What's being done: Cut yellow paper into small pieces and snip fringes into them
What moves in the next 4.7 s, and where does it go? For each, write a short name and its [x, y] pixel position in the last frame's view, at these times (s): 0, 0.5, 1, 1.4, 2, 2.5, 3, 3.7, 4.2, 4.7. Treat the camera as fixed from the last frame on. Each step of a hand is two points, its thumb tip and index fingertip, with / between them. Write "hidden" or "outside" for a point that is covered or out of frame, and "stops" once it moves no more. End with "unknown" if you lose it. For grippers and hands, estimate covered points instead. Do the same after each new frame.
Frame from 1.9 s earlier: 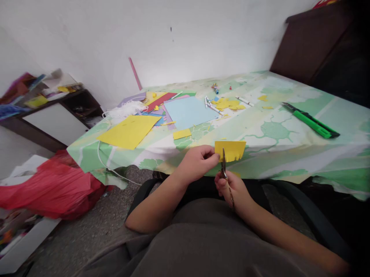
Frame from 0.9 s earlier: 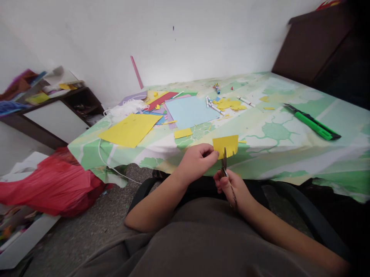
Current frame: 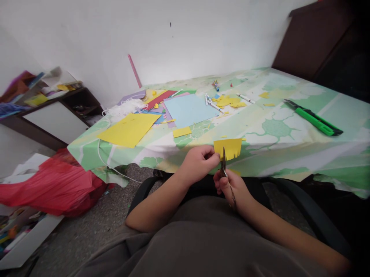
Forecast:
gold-handled scissors: [225, 171] [225, 171] [225, 170] [225, 172] [223, 172] [223, 172] [222, 173] [222, 173] [222, 173] [218, 173]
left hand: [219, 155]/[211, 163] [219, 155]/[212, 163] [219, 155]/[213, 164] [220, 158]/[213, 165] [219, 158]/[214, 165] [219, 157]/[214, 165] [218, 158]/[215, 166] [218, 160]/[215, 167] [217, 154]/[215, 162] [216, 147]/[214, 150]
right hand: [220, 179]/[215, 182] [219, 179]/[220, 184] [219, 177]/[217, 182] [220, 178]/[217, 183] [217, 180]/[217, 184] [218, 180]/[217, 185] [212, 178]/[214, 183] [215, 178]/[217, 185] [215, 178]/[219, 185] [211, 179]/[217, 187]

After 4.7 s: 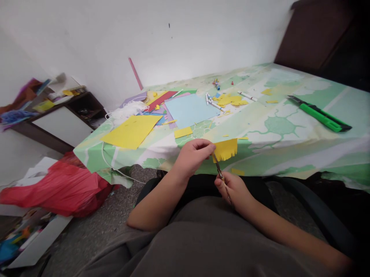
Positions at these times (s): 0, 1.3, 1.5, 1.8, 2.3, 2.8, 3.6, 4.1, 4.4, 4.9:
gold-handled scissors: [220, 172] [252, 146] [255, 146] [237, 160] [227, 172] [225, 174] stops
fringed yellow paper piece: [225, 149] [217, 147] [219, 147] [209, 139] [208, 143] [210, 142] [216, 150] [216, 154] stops
left hand: [217, 147]/[215, 150] [218, 147]/[222, 146] [226, 149]/[225, 147] [212, 139]/[212, 137] [211, 146]/[209, 143] [213, 145]/[211, 142] [220, 153]/[215, 151] [221, 157]/[217, 154] stops
right hand: [213, 179]/[219, 187] [225, 146]/[230, 149] [227, 146]/[230, 151] [226, 165]/[234, 171] [220, 178]/[225, 185] [217, 179]/[224, 186] [218, 177]/[223, 185] [217, 177]/[224, 187] stops

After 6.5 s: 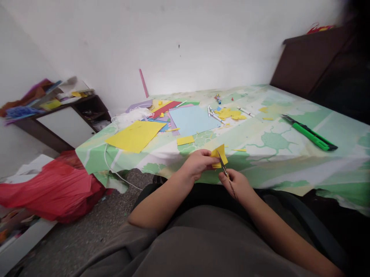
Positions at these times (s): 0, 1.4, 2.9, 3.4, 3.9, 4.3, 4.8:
gold-handled scissors: [225, 171] [233, 159] [285, 108] [246, 99] [269, 109] [256, 124] [226, 116]
fringed yellow paper piece: [218, 156] [225, 145] [266, 111] hidden hidden hidden hidden
narrow yellow paper strip: hidden [233, 142] [249, 142] [250, 141] [243, 111] [238, 108] [213, 111]
left hand: [222, 161]/[220, 158] [230, 142]/[229, 146] [254, 135]/[246, 133] [251, 145]/[246, 144] [244, 117]/[243, 119] [237, 110]/[234, 115] [215, 112]/[211, 114]
right hand: [217, 174]/[223, 182] [222, 157]/[226, 168] [261, 118]/[269, 117] [239, 104]/[243, 105] [257, 112]/[261, 122] [242, 130]/[248, 135] [219, 120]/[229, 123]

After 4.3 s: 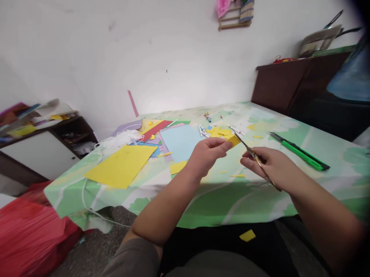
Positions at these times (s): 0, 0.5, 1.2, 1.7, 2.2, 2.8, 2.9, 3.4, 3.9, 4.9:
gold-handled scissors: [252, 153] [219, 140] [216, 145] [215, 146] stops
narrow yellow paper strip: [233, 142] [206, 137] [202, 138] [197, 140] [202, 141] stops
left hand: [233, 143]/[230, 146] [208, 137]/[205, 140] [203, 139]/[203, 139] [203, 140]/[203, 141] [206, 142]/[207, 144] stops
right hand: [240, 161]/[245, 164] [213, 145]/[223, 147] [210, 150]/[215, 150] [210, 153]/[219, 153] [209, 154]/[219, 154] stops

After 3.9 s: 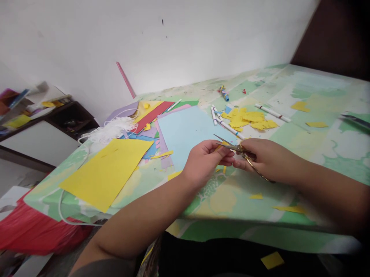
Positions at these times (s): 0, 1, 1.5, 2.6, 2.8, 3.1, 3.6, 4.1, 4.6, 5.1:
left hand: [231, 145]/[229, 150] [227, 147]/[229, 150] [226, 146]/[228, 151] [225, 145]/[227, 153] [224, 145]/[226, 151] [226, 145]/[227, 153] [227, 146]/[227, 155] stops

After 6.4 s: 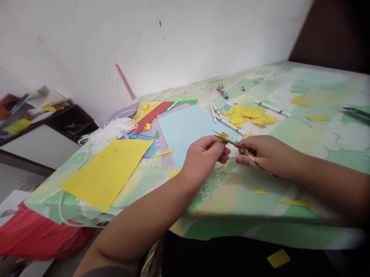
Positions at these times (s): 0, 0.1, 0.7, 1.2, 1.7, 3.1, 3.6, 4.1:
right hand: [232, 158]/[248, 158] [231, 158]/[250, 158] [232, 156]/[255, 156] [232, 160]/[241, 157] [231, 162]/[246, 162] [232, 163]/[242, 161] [232, 162]/[246, 161] [232, 163]/[246, 162]

